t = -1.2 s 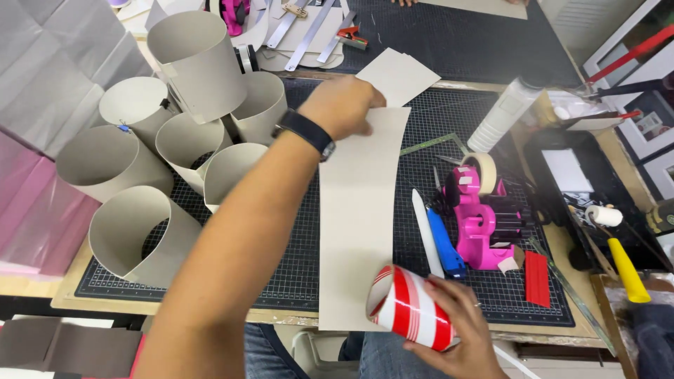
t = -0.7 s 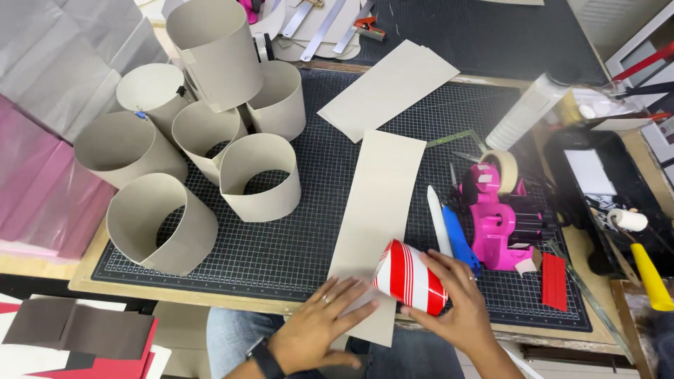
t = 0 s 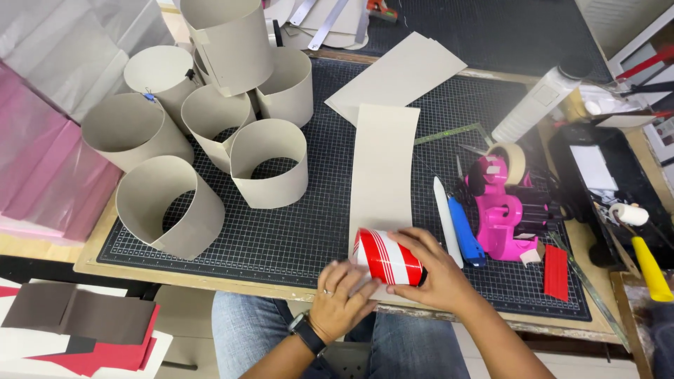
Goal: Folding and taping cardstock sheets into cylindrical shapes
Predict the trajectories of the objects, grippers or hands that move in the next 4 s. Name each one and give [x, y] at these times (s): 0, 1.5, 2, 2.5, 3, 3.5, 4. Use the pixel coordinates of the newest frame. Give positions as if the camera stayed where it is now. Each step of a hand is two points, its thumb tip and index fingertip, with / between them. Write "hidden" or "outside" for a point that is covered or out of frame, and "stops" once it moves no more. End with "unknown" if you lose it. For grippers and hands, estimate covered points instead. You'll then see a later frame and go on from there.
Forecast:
red and white striped cylinder: [389, 258] [392, 265] [389, 260] [391, 257] [391, 254] [393, 245] [392, 224]
long gray cardstock strip: [382, 202] [385, 198] [385, 196] [386, 194] [385, 190] [386, 186] [385, 180]
left hand: [379, 301]/[377, 282] [383, 295]/[387, 267] [386, 288]/[392, 258] [383, 304]/[391, 241] [388, 283]/[392, 240] [387, 273]/[391, 227] [385, 250]/[388, 209]
right hand: [389, 290]/[391, 235] [394, 293]/[397, 258] [393, 286]/[395, 251] [395, 281]/[391, 246] [394, 279]/[390, 240] [399, 273]/[392, 225] [403, 250]/[393, 202]

